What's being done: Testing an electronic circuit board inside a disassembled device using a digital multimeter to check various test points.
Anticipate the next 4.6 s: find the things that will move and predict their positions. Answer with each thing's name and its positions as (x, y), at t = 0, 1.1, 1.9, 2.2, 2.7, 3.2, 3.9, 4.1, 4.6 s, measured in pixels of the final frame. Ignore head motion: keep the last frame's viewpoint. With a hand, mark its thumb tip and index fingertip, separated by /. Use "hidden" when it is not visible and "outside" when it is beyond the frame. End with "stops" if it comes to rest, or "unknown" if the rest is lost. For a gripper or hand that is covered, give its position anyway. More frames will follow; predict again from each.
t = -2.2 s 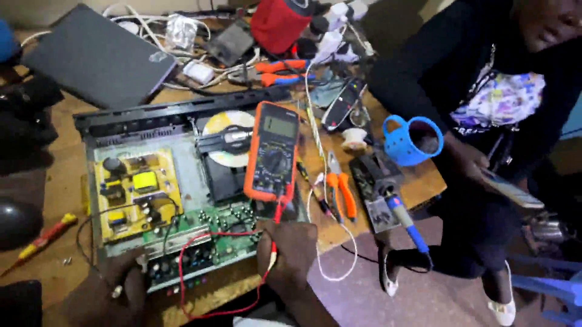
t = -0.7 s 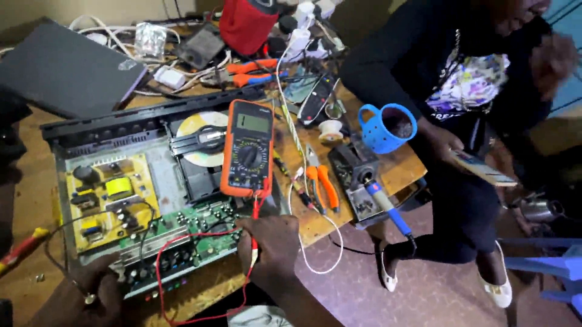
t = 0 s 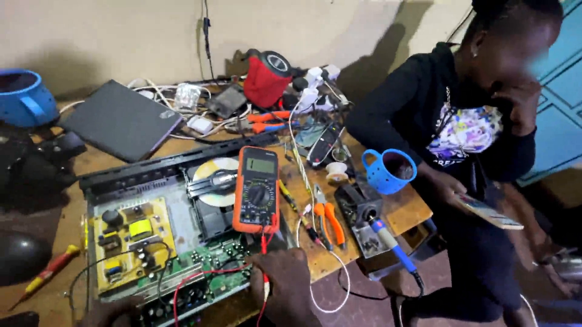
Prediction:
red multimeter test probe: (266, 282) (247, 238) (220, 244) (218, 244) (217, 242) (218, 240) (223, 250) (223, 252) (253, 219)
black multimeter test probe: hidden (138, 260) (171, 247) (179, 240) (184, 239) (187, 239) (187, 243) (186, 245) (143, 240)
left hand: (116, 311)/(127, 298) (160, 263)/(167, 254) (185, 244)/(183, 257) (185, 244)/(188, 250) (194, 244)/(190, 251) (197, 244)/(193, 252) (198, 249)/(196, 251) (194, 250)/(196, 252) (161, 245)/(168, 238)
right hand: (257, 270)/(246, 260) (231, 239)/(230, 238) (211, 243)/(209, 240) (210, 241)/(217, 249) (211, 240)/(216, 244) (210, 238)/(215, 245) (214, 242)/(215, 249) (213, 248)/(215, 245) (253, 222)/(245, 213)

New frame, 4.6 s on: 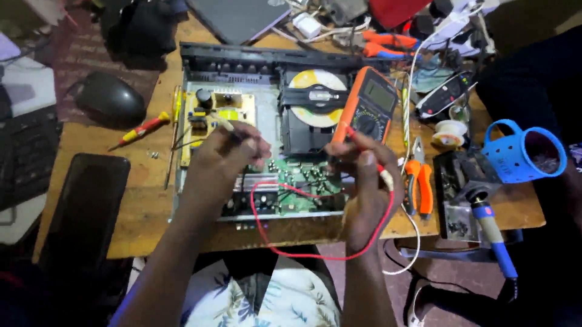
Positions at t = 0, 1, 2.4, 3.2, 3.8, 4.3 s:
red multimeter test probe: (366, 151) (372, 165) (377, 212) (362, 187) (376, 197) (364, 196)
black multimeter test probe: (236, 133) (261, 158) (264, 166) (264, 165) (264, 171) (307, 207)
left hand: (253, 145)/(260, 141) (277, 153)/(283, 162) (280, 165)/(279, 173) (282, 164)/(281, 184) (291, 175)/(301, 177) (315, 206)/(321, 204)
right hand: (367, 155)/(355, 141) (394, 158)/(377, 145) (362, 178)/(355, 173) (350, 173)/(343, 156) (356, 190)/(354, 193) (348, 188)/(351, 196)

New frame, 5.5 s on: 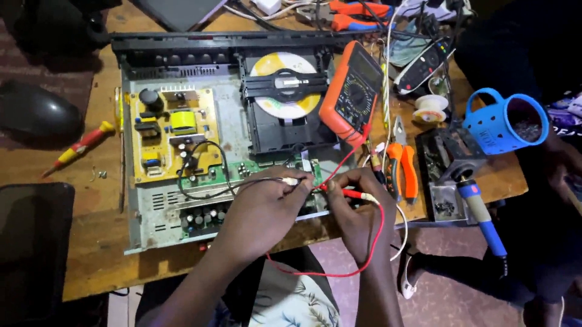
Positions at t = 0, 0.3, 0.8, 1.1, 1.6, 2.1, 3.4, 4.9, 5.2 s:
orange digital multimeter: (352, 93) (352, 93) (352, 93) (352, 93) (352, 93) (354, 94) (320, 76) stops
red multimeter test probe: (349, 193) (350, 192) (349, 193) (349, 193) (364, 195) (379, 117) (371, 192) (352, 188) (352, 187)
left hand: (311, 187)/(321, 181) (306, 189)/(316, 183) (306, 187)/(316, 183) (307, 187)/(319, 184) (309, 187)/(319, 188) (308, 193)/(314, 197) (307, 189)/(292, 215) (305, 189)/(313, 182) (304, 187)/(312, 182)
right hand: (332, 182)/(335, 188) (331, 181)/(335, 186) (330, 180)/(335, 187) (331, 181)/(335, 188) (346, 183)/(349, 189) (371, 105)/(364, 83) (348, 186)/(345, 179) (327, 182)/(335, 183) (328, 181)/(336, 183)

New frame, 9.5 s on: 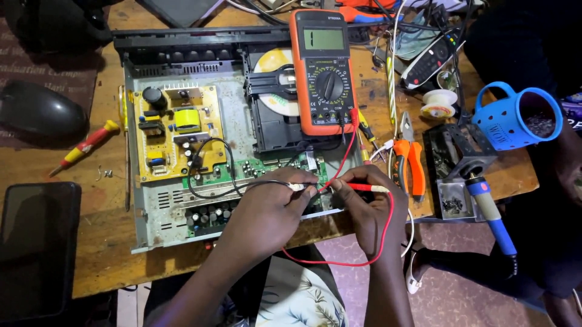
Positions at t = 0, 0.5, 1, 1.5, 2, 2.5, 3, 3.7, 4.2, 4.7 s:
red multimeter test probe: (357, 186) (358, 187) (358, 187) (358, 187) (356, 188) (357, 186) (361, 188) (409, 212) hidden hidden
black multimeter test probe: (304, 186) (304, 186) (303, 186) (303, 185) (304, 187) (304, 186) (303, 189) (187, 218) (185, 204) (185, 194)
left hand: (309, 187)/(319, 180) (308, 187)/(320, 181) (308, 188)/(321, 181) (309, 187)/(319, 180) (309, 187)/(319, 179) (311, 184)/(319, 176) (317, 188)/(318, 185) (218, 205)/(231, 193) (207, 190)/(213, 178) (207, 191)/(212, 167)
right hand: (331, 177)/(339, 181) (333, 179)/(339, 182) (334, 178)/(340, 184) (335, 178)/(341, 183) (332, 182)/(339, 184) (333, 178)/(340, 182) (338, 179)/(341, 187) (389, 191)/(369, 195) unknown

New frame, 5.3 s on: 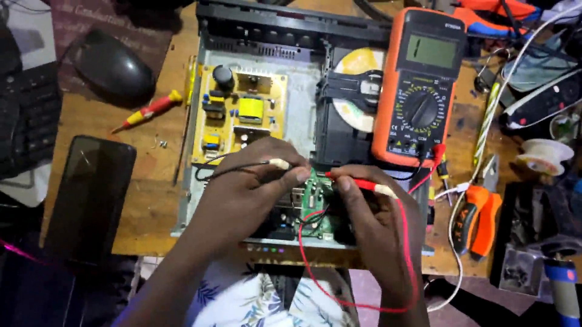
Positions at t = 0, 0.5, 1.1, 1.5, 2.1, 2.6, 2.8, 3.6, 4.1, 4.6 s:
red multimeter test probe: (361, 183) (352, 178) (348, 178) (345, 179) (342, 183) (342, 181) (341, 182) (348, 179) (359, 179) (355, 192)
black multimeter test probe: (289, 165) (294, 165) (299, 172) (301, 168) (304, 171) (302, 171) (301, 171) (299, 172) (294, 163) (293, 161)
left hand: (307, 169)/(307, 176) (307, 170)/(305, 183) (310, 178)/(308, 181) (313, 175)/(312, 180) (314, 176)/(314, 181) (315, 177)/(316, 182) (314, 177)/(316, 182) (312, 178)/(314, 185) (307, 170)/(311, 175) (305, 167)/(308, 174)
right hand: (342, 180)/(332, 180) (337, 178)/(336, 182) (334, 178)/(332, 184) (331, 181)/(327, 182) (331, 185)/(324, 174) (329, 183)/(327, 171) (328, 182)/(328, 171) (334, 181)/(331, 177) (345, 174)/(341, 174) (340, 184)/(345, 189)

